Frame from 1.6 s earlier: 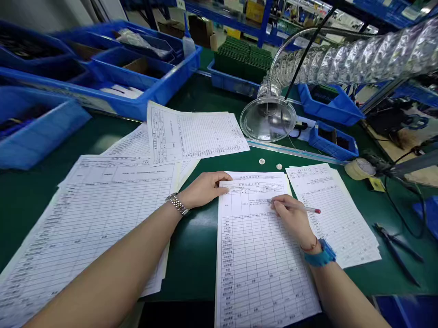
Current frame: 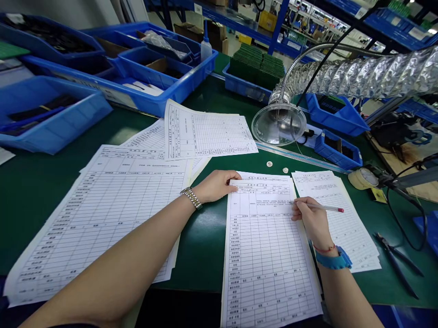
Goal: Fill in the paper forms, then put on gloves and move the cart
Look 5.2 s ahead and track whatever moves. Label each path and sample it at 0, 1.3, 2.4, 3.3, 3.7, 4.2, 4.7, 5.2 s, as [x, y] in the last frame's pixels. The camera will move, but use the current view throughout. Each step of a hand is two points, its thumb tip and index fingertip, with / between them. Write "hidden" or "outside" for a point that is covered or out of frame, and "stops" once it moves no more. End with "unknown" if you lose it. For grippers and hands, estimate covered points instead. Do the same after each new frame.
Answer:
pen with red end: [318, 207] [298, 205] hidden [334, 220] [334, 221] [334, 221] [322, 222] [335, 221]
printed paper form: [268, 251] [264, 257] hidden [349, 229] [353, 228] stops
stack of printed paper forms: [266, 252] [266, 252] [266, 252] [266, 252] [266, 252] [271, 246] [271, 244] [281, 246]
left hand: [239, 189]/[241, 186] [240, 189]/[242, 186] [236, 176]/[235, 168] [238, 189]/[236, 175] [238, 190]/[235, 177] [241, 180]/[235, 176] [242, 180]/[234, 172] [239, 186]/[241, 179]
right hand: [297, 203]/[295, 202] [277, 204]/[274, 204] unknown

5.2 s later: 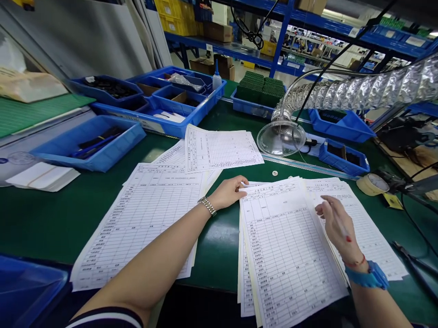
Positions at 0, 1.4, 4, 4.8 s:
pen with red end: [340, 224] [281, 189] hidden [352, 221]
stack of printed paper forms: [287, 248] [275, 253] [279, 237] [280, 240]
left hand: [247, 194]/[249, 188] [245, 196]/[249, 191] [241, 178]/[239, 174] [246, 185]/[245, 174]
right hand: [323, 204]/[316, 200] [264, 193]/[261, 199] [299, 208]/[296, 211] [311, 206]/[306, 206]

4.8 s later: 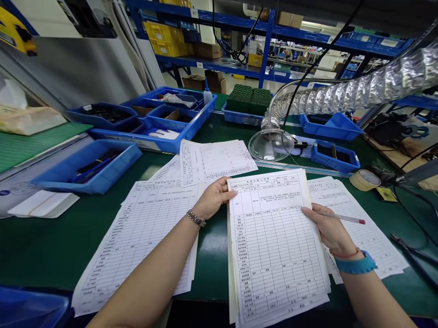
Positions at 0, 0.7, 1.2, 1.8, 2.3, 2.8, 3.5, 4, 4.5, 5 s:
pen with red end: [342, 218] [337, 221] [291, 195] [263, 191] [270, 188] [308, 202] [316, 199] [289, 205] [283, 207] [285, 206]
stack of printed paper forms: [275, 244] [280, 251] [272, 255] [268, 255] [269, 256] [274, 253] [271, 252] stops
left hand: [239, 193]/[238, 182] [240, 198]/[242, 183] [236, 202]/[243, 191] [236, 202]/[244, 194] [236, 202]/[243, 196] stops
right hand: [303, 207]/[299, 207] [301, 213]/[300, 210] [269, 193]/[264, 197] [246, 195]/[245, 201] [252, 192]/[253, 202] [287, 196]/[285, 195] [294, 196]/[293, 197] [272, 205]/[271, 206] [265, 209]/[262, 209] [267, 208]/[265, 209]

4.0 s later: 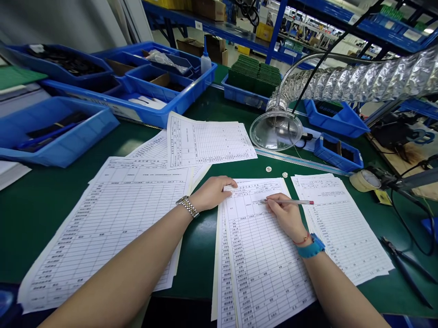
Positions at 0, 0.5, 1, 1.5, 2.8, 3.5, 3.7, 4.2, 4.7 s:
pen with red end: [289, 201] [283, 203] [284, 201] [296, 198] [314, 193] [313, 198] [290, 204] [283, 203] [293, 201]
right hand: [271, 199]/[269, 200] [263, 203]/[259, 202] [265, 202]/[262, 203] [275, 199]/[273, 205] [291, 194]/[290, 197] [287, 195]/[286, 198] [269, 202]/[267, 203] [264, 204]/[261, 206] [274, 198]/[272, 199]

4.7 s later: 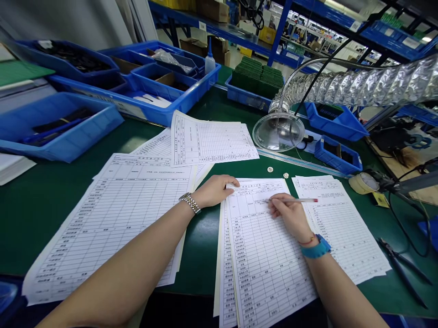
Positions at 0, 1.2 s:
pen with red end: [294, 200] [318, 218]
left hand: [234, 190]/[239, 188] [232, 172]/[235, 172]
right hand: [276, 197]/[274, 198] [300, 206]/[302, 199]

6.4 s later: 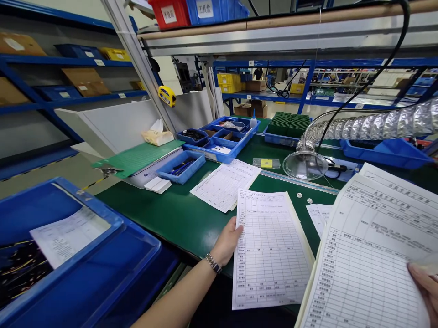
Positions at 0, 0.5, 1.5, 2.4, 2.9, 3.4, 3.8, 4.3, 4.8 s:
pen with red end: hidden [412, 265] [338, 248] [324, 229] [307, 245] [309, 251] [357, 250] [390, 253] [384, 255]
printed paper form: [320, 217] [345, 232] [401, 266] hidden hidden hidden hidden hidden hidden
stack of printed paper forms: hidden [349, 260] [278, 256] [287, 256] [278, 253] [270, 262] [282, 239] [291, 216] [290, 219]
left hand: [250, 224]/[248, 220] [243, 234]/[238, 216] [256, 251]/[258, 233] [245, 231]/[242, 215] [252, 229]/[254, 220] [253, 225]/[253, 219] [255, 213]/[252, 194] [264, 205]/[263, 186] [265, 200]/[266, 190]

